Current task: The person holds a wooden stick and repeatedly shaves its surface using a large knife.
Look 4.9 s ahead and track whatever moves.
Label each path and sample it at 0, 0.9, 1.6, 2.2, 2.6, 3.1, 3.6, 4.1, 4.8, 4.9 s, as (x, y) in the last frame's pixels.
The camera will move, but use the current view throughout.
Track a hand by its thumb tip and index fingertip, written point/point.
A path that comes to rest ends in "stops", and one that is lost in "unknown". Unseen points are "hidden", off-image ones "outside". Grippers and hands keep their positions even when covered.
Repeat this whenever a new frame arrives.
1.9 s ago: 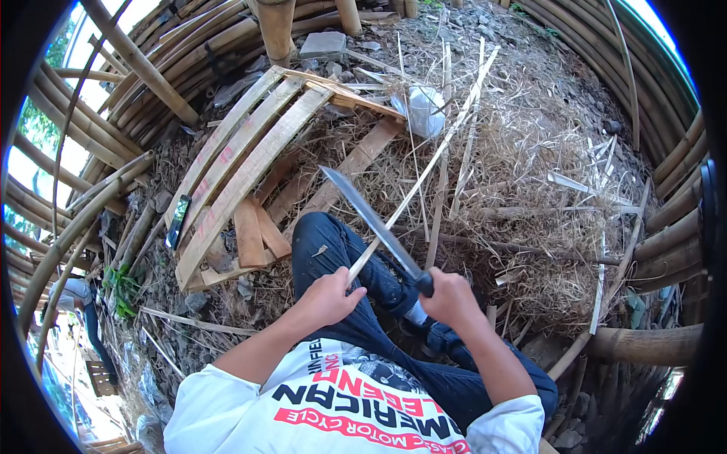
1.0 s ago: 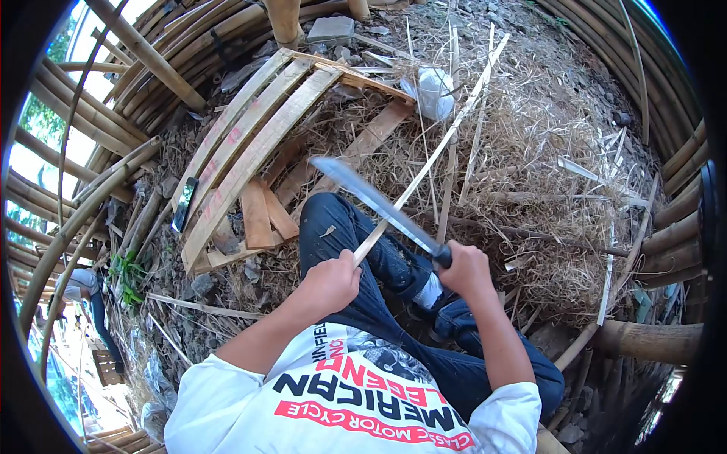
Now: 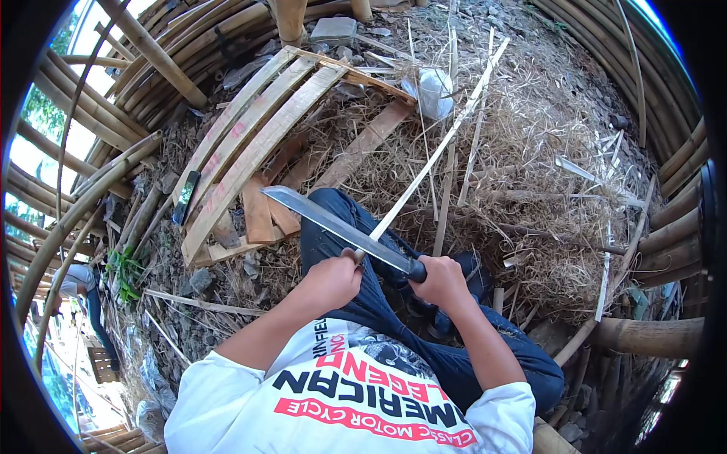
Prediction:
large knife with black handle: (344, 230) (350, 219) (359, 186) (350, 176) (375, 150) (378, 150) (361, 170) (378, 166) (351, 192) (361, 190)
long thin pale bamboo stick: (435, 157) (427, 158) (398, 163) (395, 130) (392, 109) (402, 110) (402, 114) (410, 113) stops
left hand: (358, 270)/(348, 265) (350, 274)/(337, 273) (347, 253)/(344, 250) (352, 220)/(316, 242) (324, 199)/(313, 216) (332, 204)/(316, 219) (334, 209)/(318, 222) (339, 215)/(322, 229) (339, 210)/(326, 219) (339, 214)/(324, 222)
right hand: (411, 278)/(418, 271) (417, 280)/(425, 272) (423, 255)/(439, 248) (422, 225)/(437, 215) (448, 184)/(454, 176) (442, 202)/(448, 196) (436, 210)/(440, 199) (442, 208)/(449, 204) (422, 231)/(428, 226) (430, 231)/(436, 225)

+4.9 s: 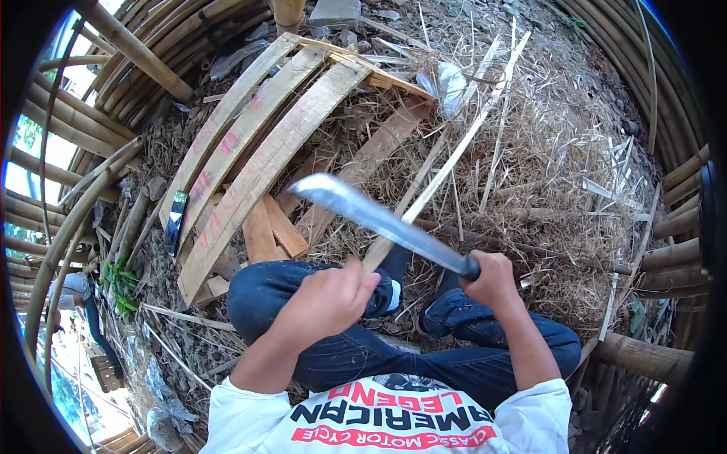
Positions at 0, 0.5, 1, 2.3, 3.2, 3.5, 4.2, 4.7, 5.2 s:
large knife with black handle: (386, 224) (357, 234) (355, 229) (379, 214) (367, 223) (400, 208) (364, 210) (372, 212) (356, 219)
long thin pale bamboo stick: (458, 153) (451, 150) (445, 146) (450, 161) stops
left hand: (374, 278)/(353, 281) (366, 275)/(347, 278) (361, 271)/(344, 272) (365, 315)/(357, 275) (354, 306)/(352, 280) stops
right hand: (463, 274)/(470, 267) (436, 287)/(442, 278) (427, 287)/(434, 279) (433, 280)/(441, 273) (430, 285)/(439, 278) (440, 282)/(449, 278) (406, 288)/(415, 282) (401, 295)/(415, 296) (398, 297)/(407, 297)

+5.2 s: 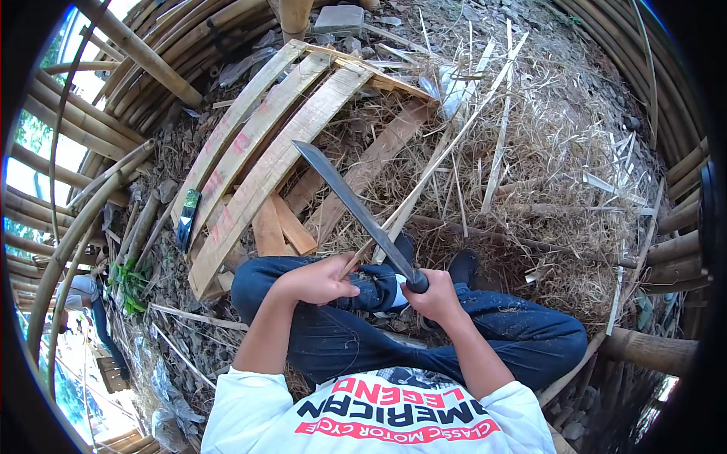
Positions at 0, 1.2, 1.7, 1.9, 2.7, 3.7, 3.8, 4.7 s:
large knife with black handle: (361, 212) (368, 215) (375, 212) (374, 210) (373, 210) (399, 199) (388, 202) (359, 216)
left hand: (362, 292)/(359, 271) (360, 275)/(354, 276) (361, 275)/(355, 276) (361, 276)/(355, 277) (360, 277)/(358, 273) (363, 279)/(362, 274) (363, 279)/(362, 274) (357, 279)/(358, 274)
right hand: (402, 286)/(412, 288) (418, 284)/(426, 280) (424, 278)/(431, 273) (421, 279)/(428, 275) (425, 277)/(433, 272) (436, 275)/(443, 271) (424, 280)/(432, 278) (417, 282)/(426, 277)

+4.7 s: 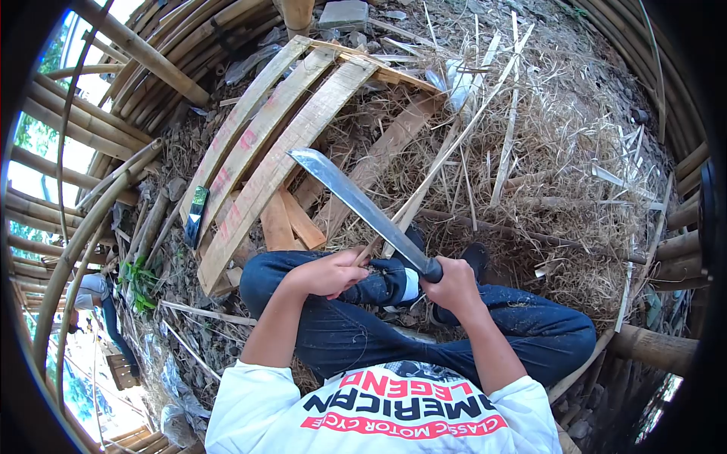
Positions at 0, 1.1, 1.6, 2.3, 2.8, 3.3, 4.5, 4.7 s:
large knife with black handle: (367, 210) (418, 174) (440, 164) (461, 149) (436, 158) (370, 200) (363, 230) (348, 252)
left hand: (365, 273)/(366, 268) (369, 270)/(367, 266) (370, 271)/(368, 266) (367, 272)/(365, 267) (366, 267)/(362, 262) (365, 265)/(364, 260) (379, 294)/(377, 287) (375, 289)/(377, 285)
right hand: (425, 276)/(434, 271) (458, 245)/(466, 243) (469, 235)/(477, 232) (484, 220)/(491, 219) (468, 227)/(472, 226) (434, 254)/(440, 247) (422, 288)/(427, 281) (407, 302)/(412, 295)

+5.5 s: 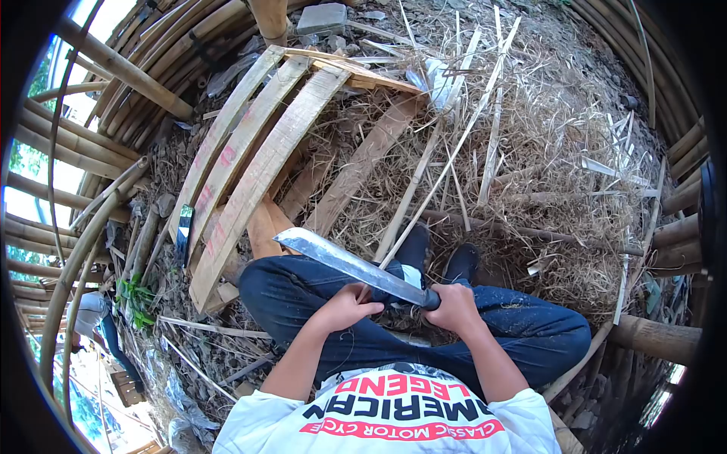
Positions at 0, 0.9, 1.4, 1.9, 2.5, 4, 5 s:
large knife with black handle: (358, 268) (344, 268) (389, 227) (376, 224) (429, 169) (438, 174) (365, 240)
long thin pale bamboo stick: (454, 153) (461, 155) (460, 158) (461, 156) (460, 155) (463, 155) (458, 169)
left hand: (380, 302)/(374, 299) (371, 321)/(365, 311) (371, 326)/(371, 310) (370, 324)/(370, 309) (367, 325)/(370, 307) (369, 327)/(372, 309) (374, 315)/(359, 311)
right hand: (426, 311)/(432, 299) (423, 308)/(431, 296) (450, 288)/(454, 282) (446, 281)/(450, 276) (463, 239)/(466, 238) (467, 244)/(473, 243) (400, 316)/(416, 307)

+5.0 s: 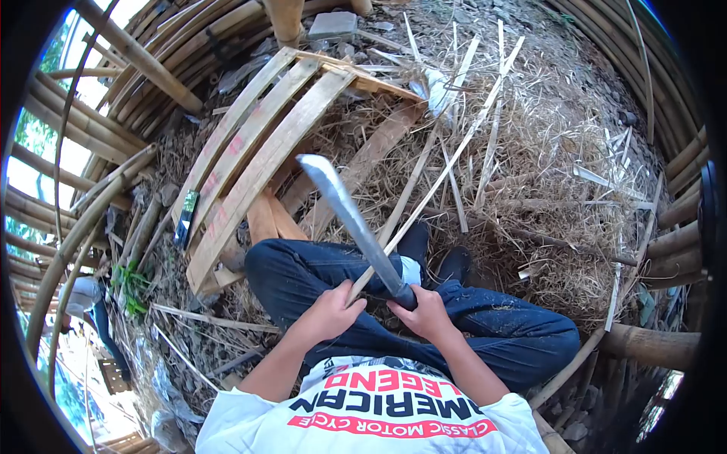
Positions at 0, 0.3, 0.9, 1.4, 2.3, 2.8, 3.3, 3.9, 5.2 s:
large knife with black handle: (360, 229) (376, 231) (338, 250) (345, 270) (383, 240) (387, 230) (398, 225) (369, 254) (361, 288)
long thin pale bamboo stick: (450, 166) (448, 171) (405, 196) (429, 194) (434, 186) (442, 193) (440, 197) (439, 197) (440, 206)
left hand: (364, 301)/(351, 297) (368, 302)/(351, 302) (329, 300)/(330, 309) (359, 321)/(358, 314) (354, 311)/(348, 325) (367, 323)/(363, 330) (367, 321)/(363, 328) (365, 322)/(363, 329) (376, 325)/(377, 329)
right hand: (389, 304)/(406, 298) (385, 320)/(393, 318) (375, 338)/(387, 342) (395, 338)/(416, 329) (420, 309)/(437, 308) (421, 298)/(436, 298) (431, 294)/(443, 293) (418, 318)/(433, 312) (413, 339)/(438, 330)

